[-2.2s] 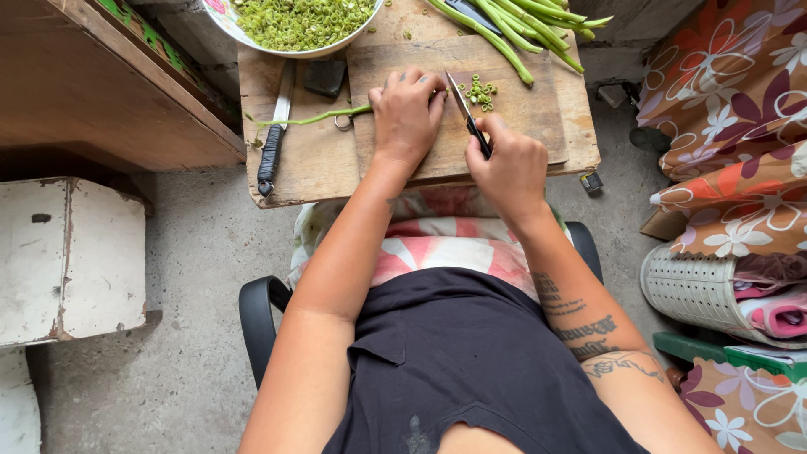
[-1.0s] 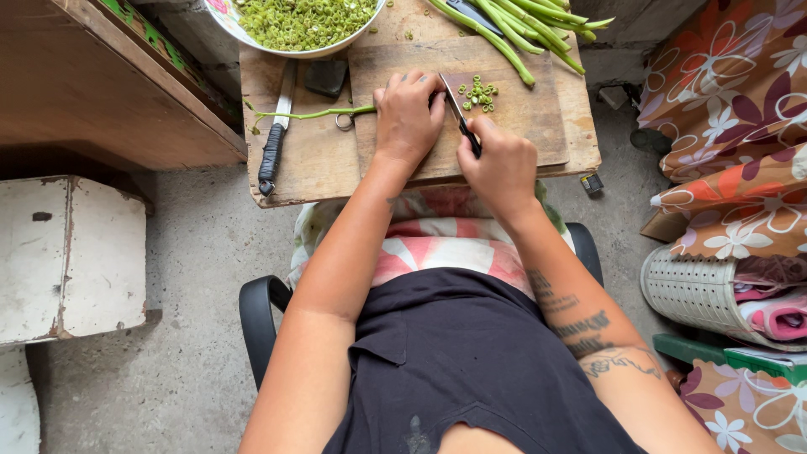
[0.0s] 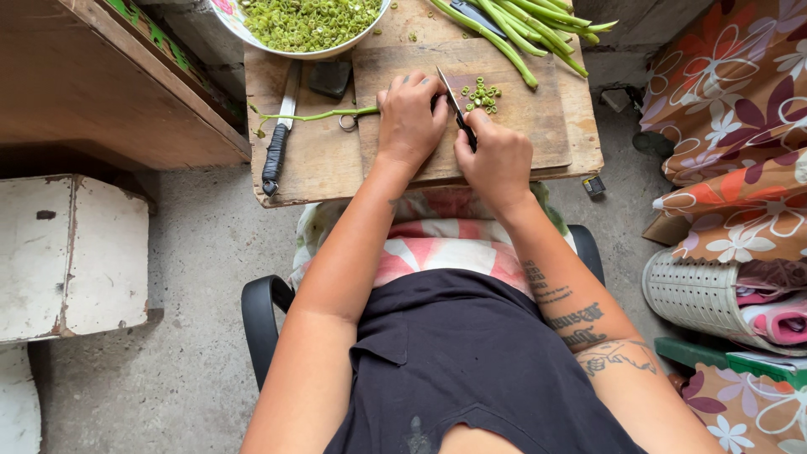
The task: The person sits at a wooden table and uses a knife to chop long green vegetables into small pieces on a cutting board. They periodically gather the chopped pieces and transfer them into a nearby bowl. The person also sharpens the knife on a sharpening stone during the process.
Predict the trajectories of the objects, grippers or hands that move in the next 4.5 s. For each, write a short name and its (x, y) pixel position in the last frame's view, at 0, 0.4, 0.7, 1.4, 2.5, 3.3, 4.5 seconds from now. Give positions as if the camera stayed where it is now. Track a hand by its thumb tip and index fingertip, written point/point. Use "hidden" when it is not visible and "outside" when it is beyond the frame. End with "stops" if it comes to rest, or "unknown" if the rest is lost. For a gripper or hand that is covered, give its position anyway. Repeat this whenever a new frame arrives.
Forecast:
small black-handled knife: (458, 112) (468, 123) (463, 122) (464, 125) (458, 120) (467, 126) (458, 113)
right hand: (459, 130)/(467, 124) (473, 143)/(479, 134) (467, 142)/(472, 134) (470, 145)/(476, 136) (461, 138)/(468, 131) (472, 146)/(478, 137) (459, 132)/(468, 124)

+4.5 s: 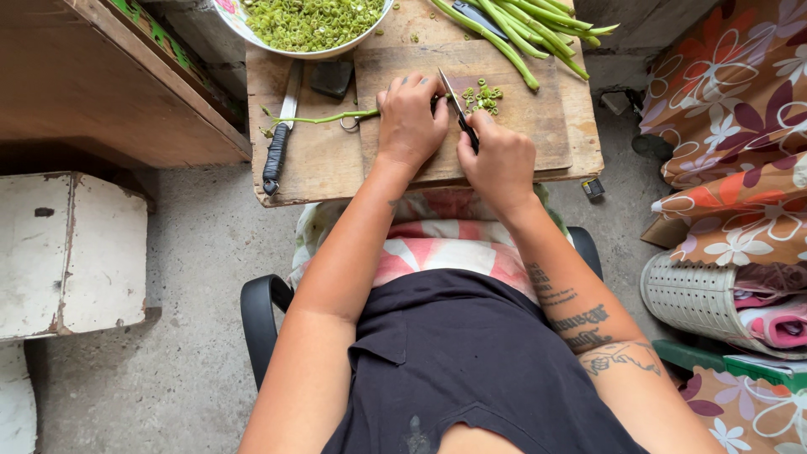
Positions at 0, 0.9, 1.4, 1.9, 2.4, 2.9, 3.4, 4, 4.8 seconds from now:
small black-handled knife: (460, 113) (470, 113) (487, 129) (474, 128) (474, 110) (504, 145) (474, 120) (466, 111) (462, 110)
left hand: (443, 103)/(441, 95) (442, 99)/(440, 94) (449, 89)/(447, 87) (449, 99)/(446, 94) (446, 90)/(442, 87) (453, 88)/(450, 86) (451, 99)/(449, 92) stops
right hand: (461, 132)/(470, 125) (472, 129)/(479, 123) (491, 147)/(499, 138) (479, 148)/(486, 139) (479, 128)/(483, 120) (518, 164)/(517, 150) (477, 140)/(484, 130) (467, 131)/(475, 122) (461, 129)/(469, 119)

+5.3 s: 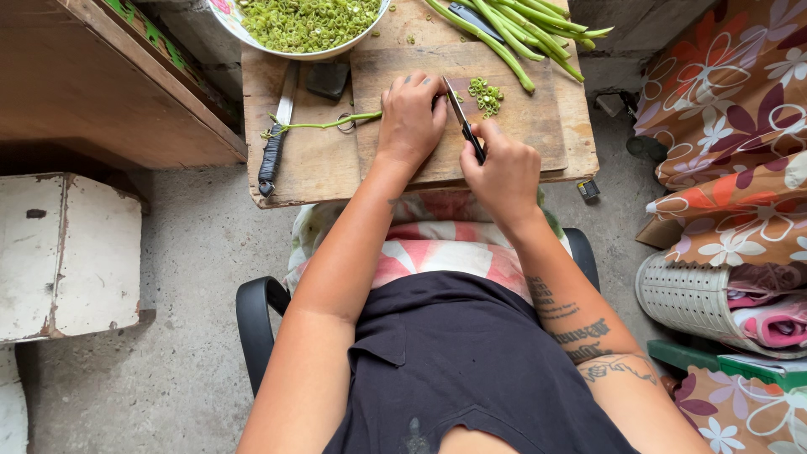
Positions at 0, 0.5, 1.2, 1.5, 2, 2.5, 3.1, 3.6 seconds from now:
small black-handled knife: (464, 122) (463, 112) (453, 110) (469, 114) (456, 113) (466, 117) (453, 106) (464, 121)
right hand: (466, 143)/(474, 136) (465, 130)/(472, 124) (452, 128)/(461, 120) (471, 133)/(477, 126) (455, 129)/(463, 122) (468, 136)/(476, 128) (454, 124)/(461, 116) (466, 141)/(474, 134)

